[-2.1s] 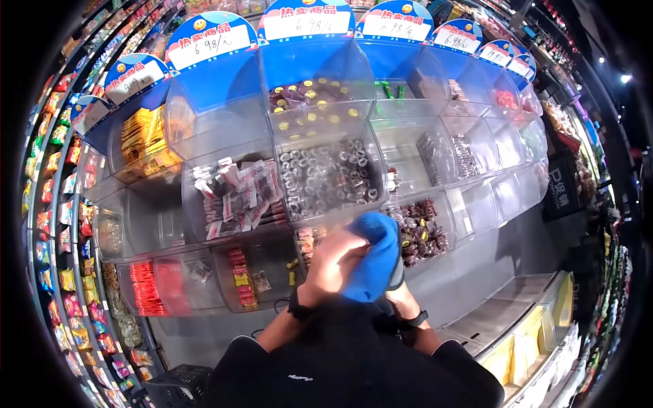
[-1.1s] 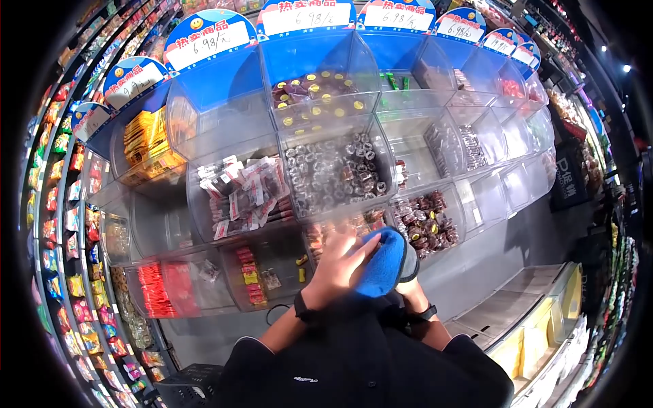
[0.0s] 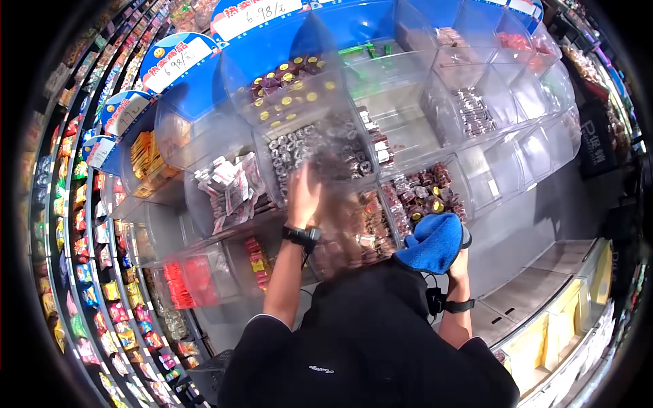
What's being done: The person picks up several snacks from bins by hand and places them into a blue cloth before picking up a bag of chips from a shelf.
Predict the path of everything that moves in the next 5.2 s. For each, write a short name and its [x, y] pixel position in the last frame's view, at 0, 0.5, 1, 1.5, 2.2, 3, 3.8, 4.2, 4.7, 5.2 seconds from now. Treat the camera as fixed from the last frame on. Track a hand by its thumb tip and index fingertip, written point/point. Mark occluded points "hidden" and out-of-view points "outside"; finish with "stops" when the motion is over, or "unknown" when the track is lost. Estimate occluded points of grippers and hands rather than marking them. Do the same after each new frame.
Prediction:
blue and grey cloth: [434, 244] [463, 230] [464, 214] [465, 204] [446, 207] [416, 226] [396, 232] [324, 282] [281, 287] [225, 283]
clear red-and-white packet with dark snack: hidden hidden hidden hidden hidden hidden hidden [227, 192] [196, 213] [206, 256]
left hand: [317, 181]/[307, 161] [370, 251]/[363, 236] [378, 246]/[371, 232] [377, 231]/[372, 233] [435, 232]/[435, 222] [417, 241]/[409, 226] [304, 231]/[299, 225] [234, 209]/[220, 196] [198, 232]/[203, 227] [210, 285]/[207, 278]
right hand: [440, 238]/[439, 220] [464, 231]/[464, 216] [466, 217]/[460, 198] [466, 209]/[460, 191] [443, 209]/[436, 198] [415, 234]/[404, 217] [394, 218]/[396, 209] [319, 272]/[333, 262] [270, 279]/[286, 263] [215, 284]/[225, 255]

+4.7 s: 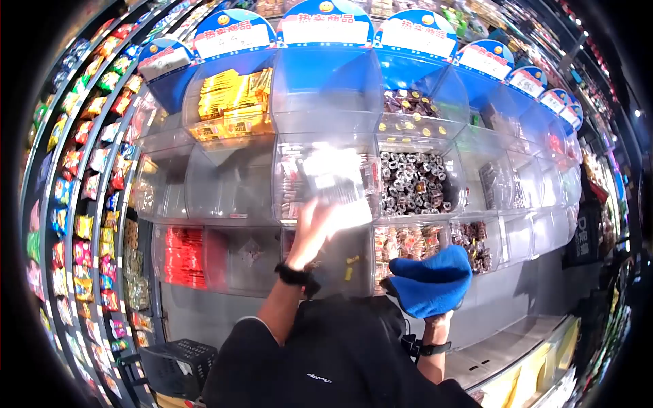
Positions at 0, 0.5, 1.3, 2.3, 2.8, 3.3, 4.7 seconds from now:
blue and grey cloth: [432, 283] [393, 271] [385, 295] [389, 275] [431, 276] [464, 261] [455, 259]
clear red-and-white packet with dark snack: [337, 187] [369, 237] [393, 268] [362, 249] [386, 252] [347, 182] hidden
left hand: [334, 208]/[335, 204] [357, 272]/[357, 263] [373, 275]/[373, 263] [366, 270]/[370, 255] [375, 251]/[388, 240] [331, 191]/[330, 186] [307, 265]/[302, 261]
right hand: [428, 274]/[439, 261] [379, 271]/[396, 241] [380, 273]/[382, 256] [363, 284]/[377, 246] [431, 272]/[440, 257] [450, 275]/[456, 264] [451, 260]/[450, 252]

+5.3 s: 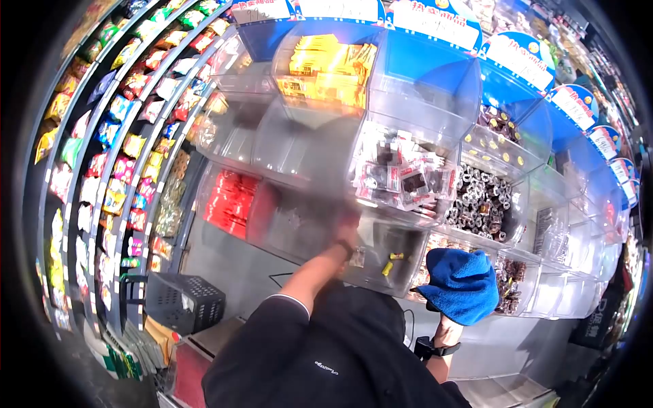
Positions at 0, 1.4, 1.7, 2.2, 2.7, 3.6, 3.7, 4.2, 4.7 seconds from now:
blue and grey cloth: [460, 286] [276, 233] [275, 252] [247, 261] [246, 272] [307, 288] [320, 284] [349, 263] [346, 257]
small yellow wrapped candy: hidden [282, 241] [288, 249] [266, 263] [257, 268] [324, 271] [335, 265] hidden hidden
left hand: [354, 225]/[354, 218] [273, 244]/[289, 239] [281, 254]/[288, 243] [259, 267]/[269, 253] [255, 256]/[268, 255] [276, 284]/[287, 283] [283, 282]/[296, 281] [299, 240]/[304, 241] [299, 218]/[298, 212]
right hand: [457, 302]/[458, 294] [281, 220]/[284, 210] [275, 241]/[279, 234] [255, 244]/[260, 240] [242, 259]/[257, 255] [310, 286]/[313, 278] [326, 282]/[328, 275] [351, 252]/[356, 250] [351, 249]/[356, 248]

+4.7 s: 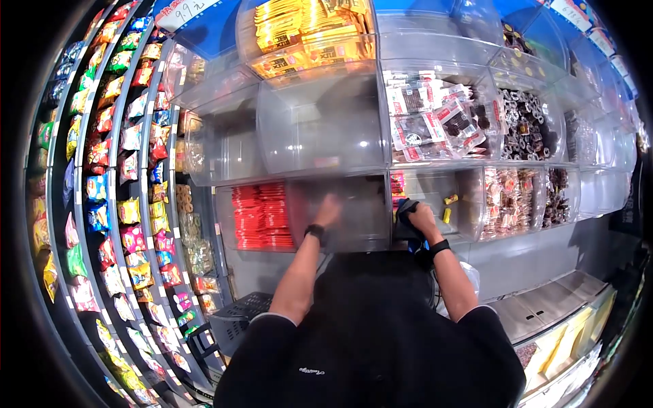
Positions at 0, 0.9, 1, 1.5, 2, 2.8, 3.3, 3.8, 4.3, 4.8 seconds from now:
blue and grey cloth: [406, 222] [460, 250] [464, 237] [399, 237] [341, 284] [265, 308] [278, 294] [300, 286] [353, 262] [371, 244]
small clear snack packet: hidden hidden [348, 204] [359, 245] [315, 283] [269, 276] [264, 261] [299, 255] [321, 235] [342, 209]
left hand: [342, 203]/[336, 197] [353, 201]/[354, 195] [355, 209]/[358, 198] [365, 269]/[364, 244] [306, 316]/[304, 289] [229, 316]/[232, 290] [231, 296]/[232, 281] [259, 294]/[260, 277] [289, 281]/[292, 256] [319, 251]/[319, 228]
right hand: [409, 213]/[413, 210] [462, 244]/[465, 227] [463, 244]/[466, 224] [386, 285]/[384, 234] [326, 270]/[328, 251] [246, 295]/[266, 262] [269, 284]/[286, 260] [297, 275]/[306, 255] [361, 257]/[365, 230] [365, 243]/[367, 222]

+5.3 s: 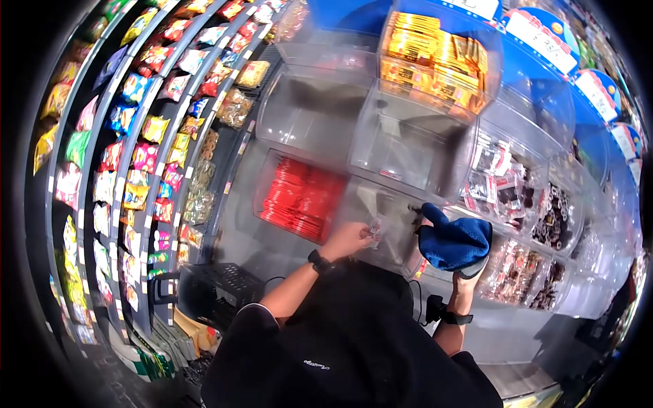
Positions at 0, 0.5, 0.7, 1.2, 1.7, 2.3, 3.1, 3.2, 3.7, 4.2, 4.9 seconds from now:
blue and grey cloth: [455, 242] [452, 239] [451, 241] [424, 277] [354, 289] [337, 262] [245, 191] [260, 191] [210, 187] [231, 195] [248, 211]
red snack packet: hidden hidden hidden hidden hidden [291, 191] [229, 187] [224, 191] [240, 187] [254, 184] [226, 176]
left hand: [372, 239]/[371, 233] [364, 236]/[364, 228] [330, 215]/[331, 210] [321, 191]/[324, 182] [313, 195]/[317, 189] [279, 202]/[281, 189] [209, 202]/[213, 190] [208, 197]/[214, 190] [229, 201]/[238, 194] [232, 208]/[238, 205] [220, 179]/[227, 167]
right hand: [460, 248]/[472, 229] [455, 258]/[459, 248] [448, 270]/[449, 262] [408, 297]/[419, 289] [334, 305]/[348, 302] [323, 278]/[344, 274] [246, 192]/[265, 178] [268, 201]/[272, 181] [197, 185]/[222, 160] [221, 188]/[236, 176] [241, 208]/[251, 194]

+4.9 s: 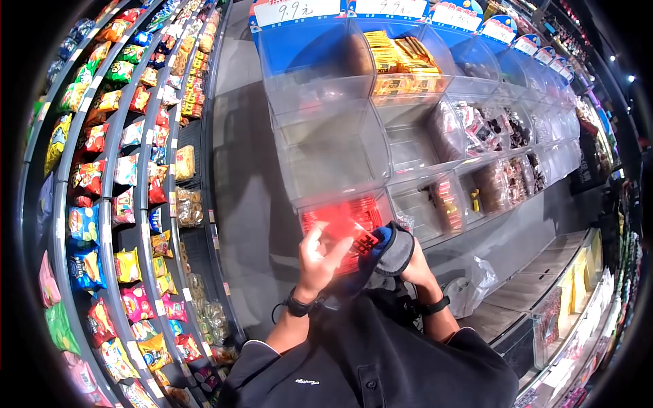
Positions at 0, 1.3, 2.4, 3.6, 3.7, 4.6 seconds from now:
blue and grey cloth: [388, 252] [418, 223] [454, 224] [423, 255] [428, 254] [367, 293]
red snack packet: [353, 234] hidden [350, 230] [421, 268] [421, 276] [348, 300]
left hand: [350, 241]/[344, 226] [373, 257]/[369, 251] [343, 257]/[343, 254] [409, 273]/[396, 263] [423, 289]/[402, 259] [353, 310]/[348, 294]
right hand: [378, 255]/[378, 237] [412, 221]/[412, 215] [459, 222]/[458, 216] [408, 275]/[407, 248] [409, 273]/[409, 244] [355, 304]/[349, 290]

